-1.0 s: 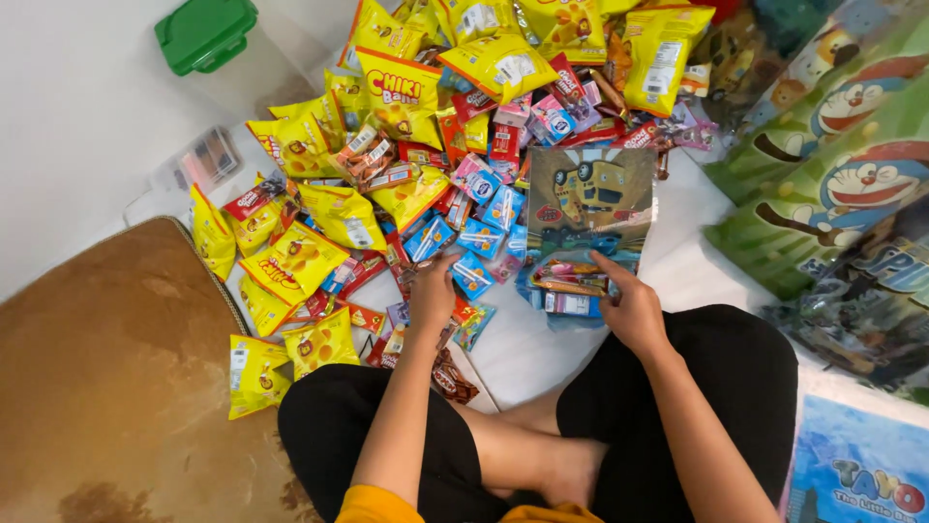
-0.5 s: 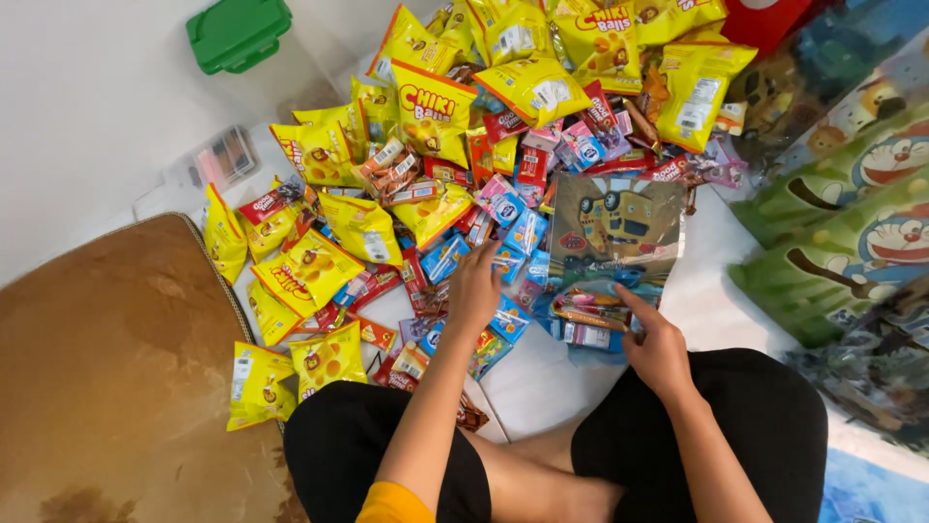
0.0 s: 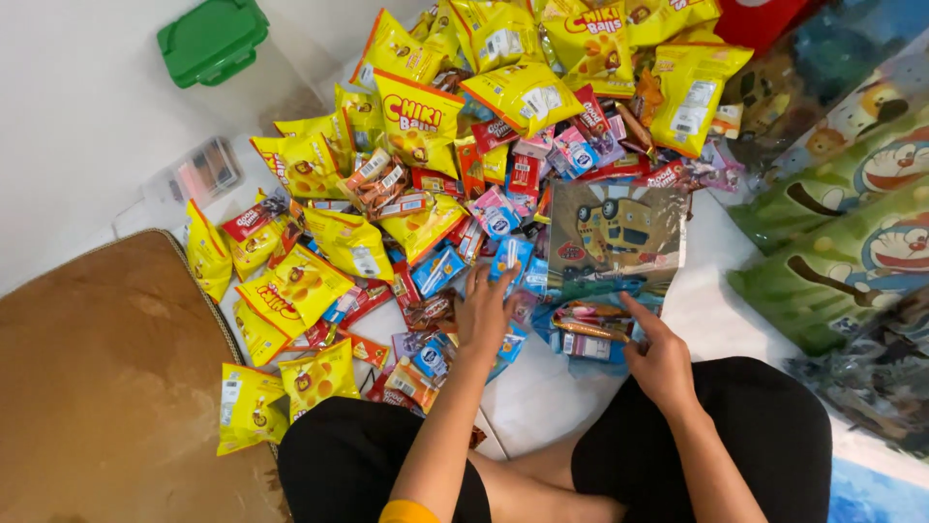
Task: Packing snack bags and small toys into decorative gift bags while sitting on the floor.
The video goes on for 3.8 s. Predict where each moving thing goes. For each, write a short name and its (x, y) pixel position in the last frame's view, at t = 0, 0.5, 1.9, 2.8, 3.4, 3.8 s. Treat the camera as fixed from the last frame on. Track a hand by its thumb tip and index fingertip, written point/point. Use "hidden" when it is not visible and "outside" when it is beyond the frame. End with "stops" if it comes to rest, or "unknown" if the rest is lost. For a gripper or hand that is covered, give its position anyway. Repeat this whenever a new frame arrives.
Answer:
blue Tayo gift bag: (613, 273) (616, 277) (616, 268) (624, 279) (620, 284) (609, 331)
left hand: (517, 297)/(517, 271) (486, 314)/(477, 314) (508, 211)/(504, 211) (580, 326)/(581, 322) (545, 339)/(566, 309) (544, 344)/(569, 301)
right hand: (634, 345)/(622, 292) (633, 349)/(622, 294) (636, 340)/(626, 290) (634, 345)/(624, 296) (660, 362)/(638, 308) (692, 364)/(648, 297)

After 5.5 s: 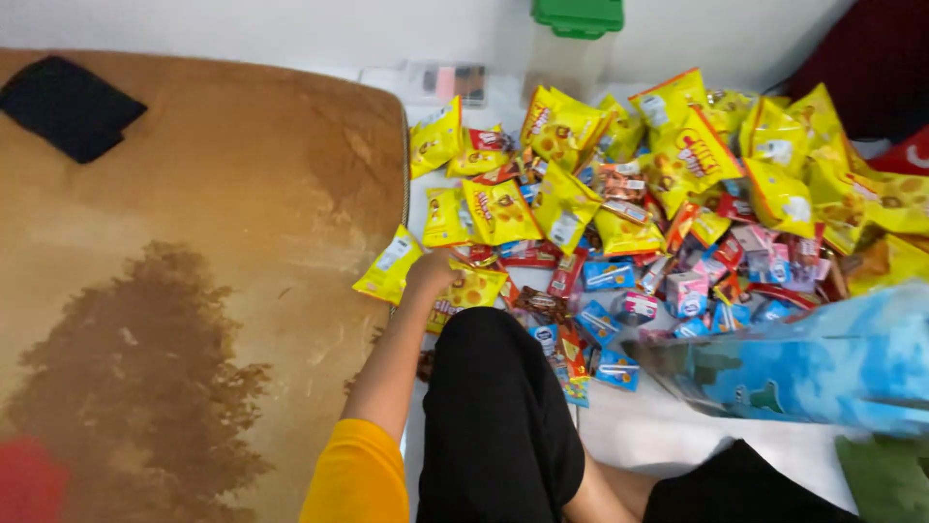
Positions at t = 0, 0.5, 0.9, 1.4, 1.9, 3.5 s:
blue Tayo gift bag: hidden hidden hidden (827, 373) (832, 399) outside
yellow Chiki Balls snack bag: (470, 291) (484, 287) (488, 233) outside outside hidden
left hand: (465, 273)/(452, 257) (489, 303)/(463, 291) (514, 238)/(488, 215) (921, 251)/(907, 200) (921, 344)/(919, 275) (624, 161)/(643, 144)

